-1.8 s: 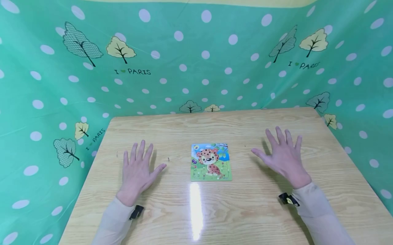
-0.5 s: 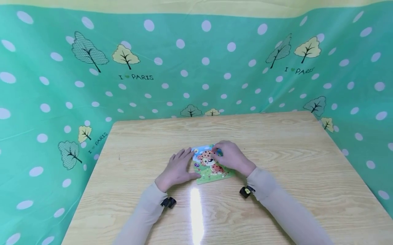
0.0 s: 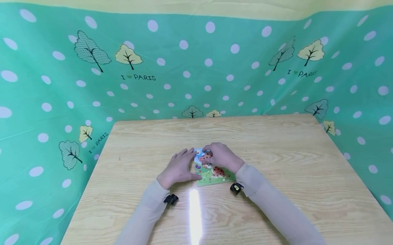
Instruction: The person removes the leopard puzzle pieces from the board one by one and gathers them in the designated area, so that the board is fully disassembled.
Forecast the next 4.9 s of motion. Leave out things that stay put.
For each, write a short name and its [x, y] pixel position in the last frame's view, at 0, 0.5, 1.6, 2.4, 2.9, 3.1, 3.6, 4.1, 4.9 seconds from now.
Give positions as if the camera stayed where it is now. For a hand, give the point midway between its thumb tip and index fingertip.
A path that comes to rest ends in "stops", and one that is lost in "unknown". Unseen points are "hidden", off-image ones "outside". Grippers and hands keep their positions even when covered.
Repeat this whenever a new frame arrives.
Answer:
puzzle piece with sun and leopard ear: [200, 154] [200, 155] [200, 155] [211, 151] [223, 148] [228, 147] [243, 144] [258, 143] [257, 144]
right hand: [199, 158] [200, 159] [201, 152] [211, 147] [224, 145] [229, 143] [245, 140] [260, 138] [254, 138]

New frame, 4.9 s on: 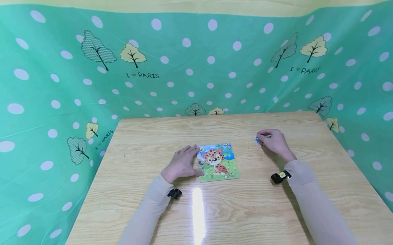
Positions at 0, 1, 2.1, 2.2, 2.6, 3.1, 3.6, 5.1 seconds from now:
right hand: [257, 135] [225, 144] [212, 153] [212, 154] [212, 154] [213, 155] [211, 154] [210, 157]

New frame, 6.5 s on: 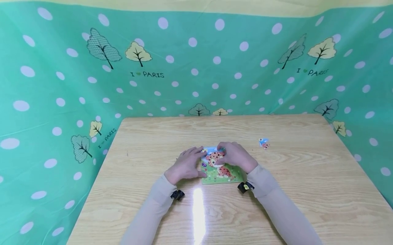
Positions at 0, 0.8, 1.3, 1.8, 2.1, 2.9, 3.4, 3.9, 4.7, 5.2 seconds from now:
puzzle piece with spotted leopard forehead: [219, 152] [219, 152] [219, 152] [219, 152] [218, 153] [219, 152] [229, 150] [249, 144] [275, 142] [275, 144]
right hand: [214, 159] [215, 157] [215, 158] [215, 157] [216, 153] [219, 151] [231, 147] [253, 140] [279, 137] [280, 140]

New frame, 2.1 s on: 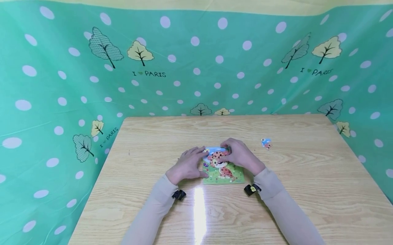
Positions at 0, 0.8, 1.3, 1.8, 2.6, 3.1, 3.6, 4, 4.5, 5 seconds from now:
puzzle piece with spotted leopard forehead: [220, 153] [221, 153] [231, 151] [252, 144] [278, 143] [277, 144] [279, 144] stops
right hand: [218, 154] [221, 151] [233, 147] [255, 141] [282, 138] [283, 140] [275, 139] [256, 143] [236, 149] [227, 155]

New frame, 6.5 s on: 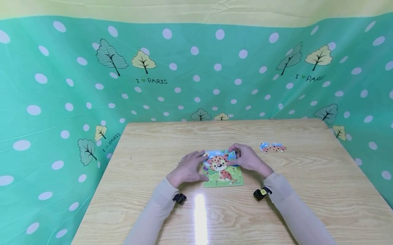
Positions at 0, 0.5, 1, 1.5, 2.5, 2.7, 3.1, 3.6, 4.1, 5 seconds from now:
puzzle piece with blue sky and leaves: [232, 155] [231, 152] [234, 152] [243, 153] [269, 149] [276, 148] [290, 147] stops
right hand: [227, 159] [230, 152] [235, 149] [242, 148] [270, 142] [277, 142] [293, 141] [298, 144] [295, 144] [266, 146]

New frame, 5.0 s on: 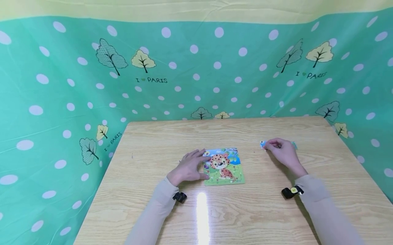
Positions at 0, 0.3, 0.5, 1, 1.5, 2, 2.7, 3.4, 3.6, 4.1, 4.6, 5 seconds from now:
puzzle piece with butterfly and leopard cheek: [210, 166] [210, 166] [210, 166] [210, 166] [210, 166] [210, 166] [211, 166] [214, 163] [218, 161] [231, 160] [245, 158] [257, 157]
right hand: [267, 144] [254, 148] [247, 151] [225, 159] [213, 165] [212, 167] [213, 163] [217, 160] [221, 159] [232, 156] [247, 154] [258, 153]

